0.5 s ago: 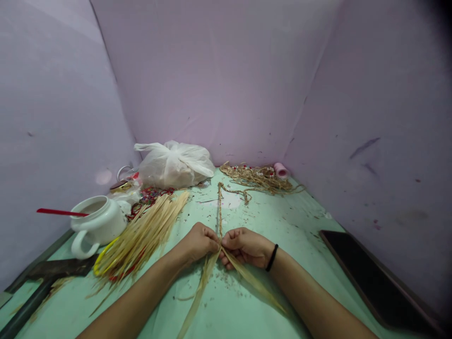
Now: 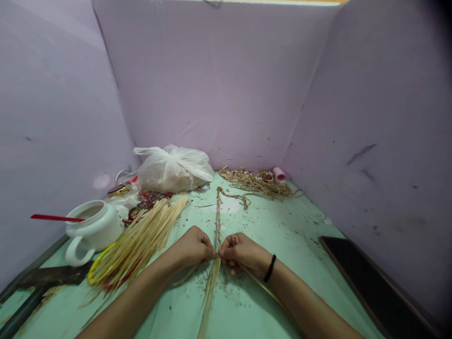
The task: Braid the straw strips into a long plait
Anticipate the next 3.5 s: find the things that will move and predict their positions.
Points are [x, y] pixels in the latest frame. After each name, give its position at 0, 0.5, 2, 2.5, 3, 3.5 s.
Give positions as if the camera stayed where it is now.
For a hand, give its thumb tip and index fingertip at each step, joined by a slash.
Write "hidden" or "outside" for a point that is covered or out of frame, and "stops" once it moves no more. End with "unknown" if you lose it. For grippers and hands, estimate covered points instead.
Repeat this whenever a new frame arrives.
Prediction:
left hand: [213, 256]/[213, 261] [226, 281]/[226, 277] [220, 256]/[216, 261] [221, 257]/[215, 259] [219, 257]/[219, 258] [215, 268]/[212, 274]
right hand: [223, 258]/[221, 257] [223, 256]/[224, 254] [228, 260]/[233, 266] [221, 268]/[222, 274] [221, 259]/[222, 261] [222, 260]/[224, 258]

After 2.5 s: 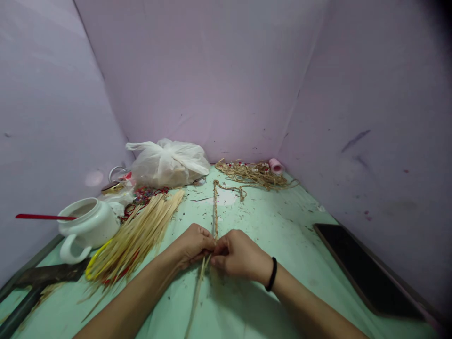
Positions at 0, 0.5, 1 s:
left hand: [218, 248]/[211, 250] [215, 247]/[215, 249] [212, 258]/[209, 265]
right hand: [218, 258]/[218, 264] [218, 249]/[219, 251] [218, 251]/[220, 249]

